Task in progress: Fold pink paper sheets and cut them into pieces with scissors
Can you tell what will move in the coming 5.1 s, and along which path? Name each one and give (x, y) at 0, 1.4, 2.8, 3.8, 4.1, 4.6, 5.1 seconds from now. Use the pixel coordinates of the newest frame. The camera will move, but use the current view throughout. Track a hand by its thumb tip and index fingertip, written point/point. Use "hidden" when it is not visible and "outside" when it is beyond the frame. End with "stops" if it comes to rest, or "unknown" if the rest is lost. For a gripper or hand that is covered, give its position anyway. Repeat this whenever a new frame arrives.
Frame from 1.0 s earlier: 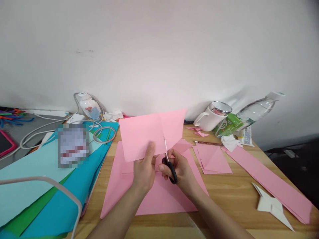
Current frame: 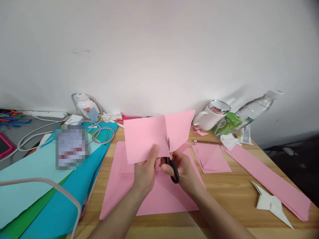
black-handled scissors: (171, 163) (173, 162) (172, 162) (172, 161) (166, 161) (192, 141) (206, 142)
pink paper piece: (146, 138) (147, 139) hidden (148, 138) (139, 135) (140, 135) (132, 133)
pink paper square: hidden hidden hidden hidden (162, 130) (166, 141) (183, 136)
right hand: (160, 168)/(168, 163) (162, 167)/(171, 162) (160, 165)/(168, 163) (161, 168)/(169, 161) (160, 176)/(169, 164) (183, 141)/(186, 138) (194, 136)/(200, 135)

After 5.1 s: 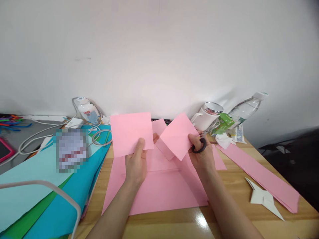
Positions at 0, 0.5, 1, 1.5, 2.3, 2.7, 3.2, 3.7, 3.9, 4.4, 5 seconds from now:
black-handled scissors: (201, 141) (195, 141) (199, 142) (192, 142) (188, 145) (187, 143) (183, 151) (183, 151) (183, 151) (189, 143) (217, 137)
pink paper piece: (132, 133) (132, 132) (137, 132) (147, 132) (165, 135) (160, 130) (163, 133) (163, 133) (163, 133) (167, 137) (198, 142)
pink paper square: (179, 135) (176, 146) (182, 136) (169, 141) (167, 169) (167, 169) (167, 169) (167, 169) (167, 169) (167, 169) (167, 163)
left hand: (144, 137)/(138, 127) (145, 138)/(141, 138) (149, 140)/(147, 137) (153, 140)/(149, 134) (157, 144)/(155, 149) (152, 140)/(153, 139) (155, 142)/(156, 142) (156, 143)/(157, 143) (156, 143)/(157, 143) (158, 143)/(160, 145) (166, 159)/(160, 143)
right hand: (190, 135)/(195, 135) (184, 137)/(187, 134) (189, 136)/(195, 139) (180, 141)/(184, 138) (175, 146)/(180, 140) (178, 143)/(175, 140) (169, 151)/(169, 149) (171, 150)/(173, 153) (171, 151)/(173, 153) (180, 139)/(180, 135) (213, 138)/(216, 131)

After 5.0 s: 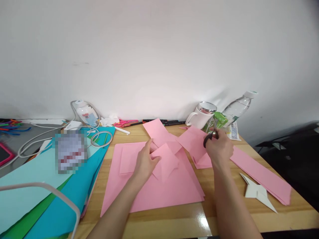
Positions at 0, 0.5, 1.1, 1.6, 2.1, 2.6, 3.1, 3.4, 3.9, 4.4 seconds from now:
black-handled scissors: (211, 135) (178, 146) (185, 141) (177, 146) (175, 154) (175, 154) (175, 154) (175, 154) (177, 148) (187, 140)
pink paper square: (164, 161) (154, 139) (159, 143) (150, 136) (153, 139) (154, 139) (154, 139) (154, 138) (152, 137) (163, 138)
left hand: (162, 158)/(157, 142) (154, 142)/(152, 138) (160, 148)/(162, 146) (153, 142)/(156, 143) (155, 145)/(159, 148) (157, 146)/(160, 150) (156, 146)/(161, 150) (156, 145)/(161, 150) (154, 144)/(159, 148) (160, 148)/(159, 147)
right hand: (207, 136)/(211, 129) (167, 144)/(170, 139) (171, 143)/(175, 136) (166, 149)/(166, 141) (161, 158)/(168, 152) (161, 158)/(165, 149) (162, 156)/(169, 152) (162, 157)/(167, 152) (165, 151)/(171, 147) (178, 138)/(180, 135)

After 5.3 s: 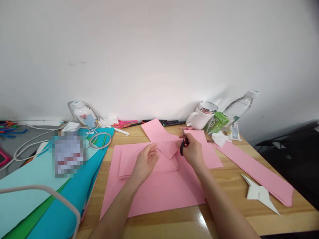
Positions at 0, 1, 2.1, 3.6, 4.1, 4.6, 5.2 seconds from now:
black-handled scissors: (184, 141) (198, 140) (190, 140) stops
creased pink paper sheet: (161, 137) (159, 136) (165, 144) (172, 141) (171, 142) stops
stack of blue and green paper sheets: (49, 191) (49, 191) (49, 191) (61, 174) (60, 178) (58, 182) (57, 181)
left hand: (161, 153)/(160, 148) (154, 144)/(161, 148) (153, 154)/(168, 148) (108, 142)/(109, 140) (114, 143)/(112, 134) (116, 143)/(116, 133) (119, 142)/(118, 133)
right hand: (180, 143)/(180, 139) (188, 137)/(190, 132) (185, 132)/(180, 135) (182, 137)/(185, 134) stops

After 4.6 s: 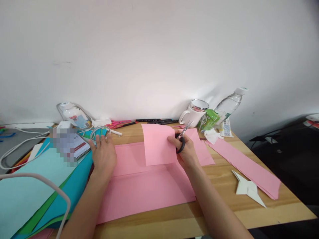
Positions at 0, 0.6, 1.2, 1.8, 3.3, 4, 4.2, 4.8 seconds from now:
black-handled scissors: (181, 139) (181, 139) (181, 139) (182, 138) (143, 170) (143, 164) (143, 166) (144, 167)
creased pink paper sheet: (161, 143) (161, 144) (161, 144) (161, 143) (121, 132) (124, 137) (125, 139) (126, 141)
stack of blue and green paper sheets: (41, 188) (41, 187) (40, 186) (48, 188) stops
left hand: (107, 144)/(107, 134) (110, 144)/(110, 134) (108, 145)/(110, 134) (127, 140)/(130, 138) (123, 139)/(123, 138) (135, 142)/(135, 142) (136, 143)/(135, 147) (136, 145)/(136, 147)
right hand: (169, 138)/(173, 134) (169, 138)/(172, 135) (170, 138)/(173, 135) (170, 137)/(173, 135) (134, 190)/(137, 171) (131, 176)/(137, 162) (132, 177)/(136, 166) (131, 178)/(137, 167)

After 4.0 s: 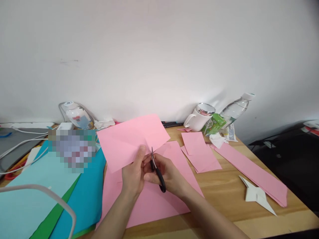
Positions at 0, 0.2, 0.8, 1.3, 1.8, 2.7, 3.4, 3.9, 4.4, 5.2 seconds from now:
creased pink paper sheet: (134, 140) (134, 143) (136, 144) (133, 147) (134, 147) (135, 146) (136, 146) (137, 143) (139, 147) (140, 146)
left hand: (146, 146)/(144, 145) (148, 147)/(145, 150) (147, 148)/(145, 150) (144, 153)/(142, 152) (145, 153)/(140, 149) (144, 151)/(144, 150) (145, 151)/(146, 152) (142, 150)/(142, 149) (145, 151)/(138, 147) (145, 152)/(140, 148)
right hand: (146, 183)/(147, 167) (146, 184)/(147, 171) (145, 185)/(147, 172) (145, 186)/(147, 172) (145, 185)/(148, 173) (143, 185)/(148, 175) (143, 183)/(148, 176) (143, 181)/(149, 171) (145, 181)/(154, 169) (145, 180)/(153, 169)

